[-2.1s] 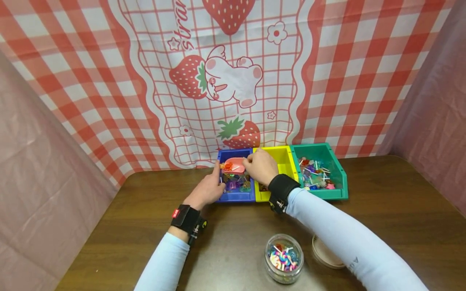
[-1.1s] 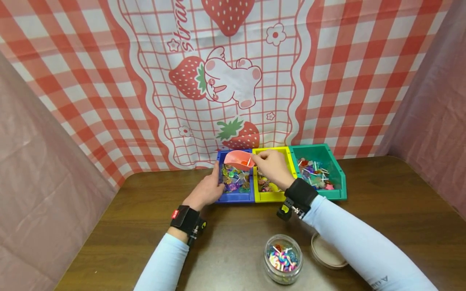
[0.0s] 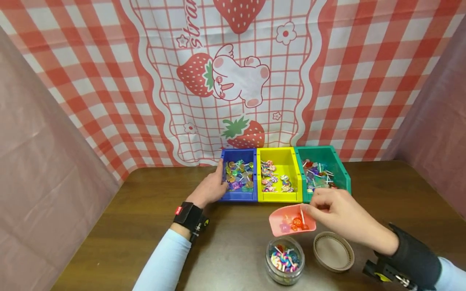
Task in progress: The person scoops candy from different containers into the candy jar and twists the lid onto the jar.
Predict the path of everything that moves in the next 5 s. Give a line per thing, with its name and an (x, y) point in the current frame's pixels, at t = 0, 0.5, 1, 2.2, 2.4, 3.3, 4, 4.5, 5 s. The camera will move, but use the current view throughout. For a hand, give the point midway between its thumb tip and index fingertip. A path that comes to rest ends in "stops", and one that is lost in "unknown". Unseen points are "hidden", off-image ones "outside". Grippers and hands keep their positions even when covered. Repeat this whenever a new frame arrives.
pink plastic scoop: (293, 220) (301, 242) (297, 244) (264, 174) (251, 168) hidden (244, 176) (236, 178) (234, 172)
right hand: (312, 214) (317, 234) (311, 236) (276, 169) (260, 161) (241, 159) (247, 165) stops

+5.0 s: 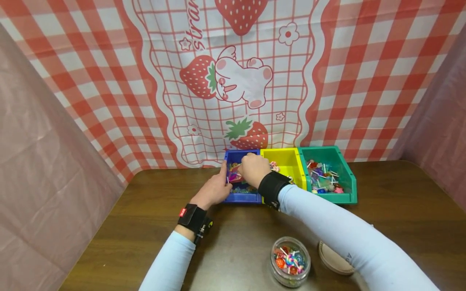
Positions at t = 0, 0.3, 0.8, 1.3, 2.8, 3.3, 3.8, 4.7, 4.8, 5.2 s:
pink plastic scoop: (237, 173) (239, 174) (240, 173) (242, 170) (263, 168) (284, 189) (299, 222) (308, 245) stops
right hand: (248, 167) (252, 168) (254, 168) (259, 167) (282, 166) (302, 184) (319, 215) (322, 234) stops

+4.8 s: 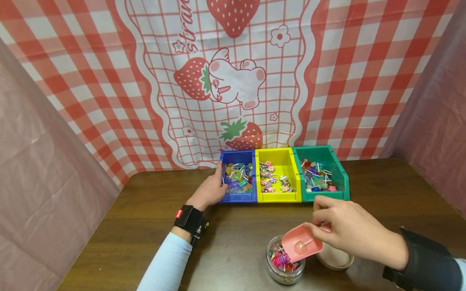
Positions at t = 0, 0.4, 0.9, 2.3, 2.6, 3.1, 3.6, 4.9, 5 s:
pink plastic scoop: (302, 242) (303, 242) (302, 241) (286, 203) (265, 174) (243, 167) hidden (240, 180) (236, 182)
right hand: (316, 231) (317, 232) (312, 231) (300, 194) (277, 168) (250, 160) (246, 159) (247, 169) (244, 170)

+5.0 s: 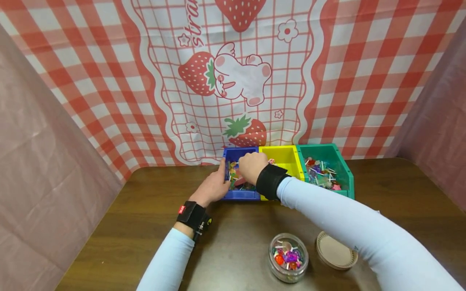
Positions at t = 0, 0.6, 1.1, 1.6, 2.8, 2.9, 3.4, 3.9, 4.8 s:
pink plastic scoop: (240, 179) (238, 169) (241, 165) (246, 158) (297, 209) (300, 214) (309, 232) (306, 235) (303, 237)
right hand: (248, 168) (250, 161) (255, 157) (266, 157) (313, 200) (316, 205) (319, 219) (318, 223) (316, 228)

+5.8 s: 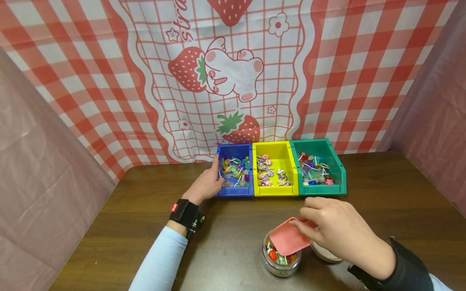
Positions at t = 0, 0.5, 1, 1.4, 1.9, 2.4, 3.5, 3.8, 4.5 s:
pink plastic scoop: (290, 237) (288, 244) (308, 196) (319, 170) (322, 174) (323, 175) stops
left hand: (225, 165) (225, 165) (225, 165) (225, 165) (225, 165) (225, 165) (223, 165) (216, 176) (267, 236)
right hand: (299, 228) (299, 232) (325, 193) (338, 183) (335, 191) (332, 199) (321, 214) (315, 239) (316, 252)

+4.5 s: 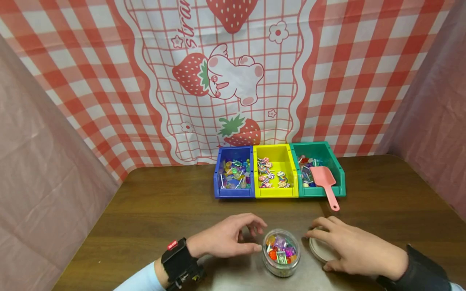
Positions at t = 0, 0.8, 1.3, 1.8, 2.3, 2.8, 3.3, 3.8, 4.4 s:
round beige jar lid: (323, 247) (314, 235) (301, 220) (281, 229) (278, 236) (279, 245) (277, 249) (280, 248) (281, 248)
left hand: (267, 236) (281, 248) (281, 250) stops
right hand: (315, 252) (307, 237) (303, 225) (293, 244) (287, 249) (283, 255) (281, 265) (288, 260) (284, 261)

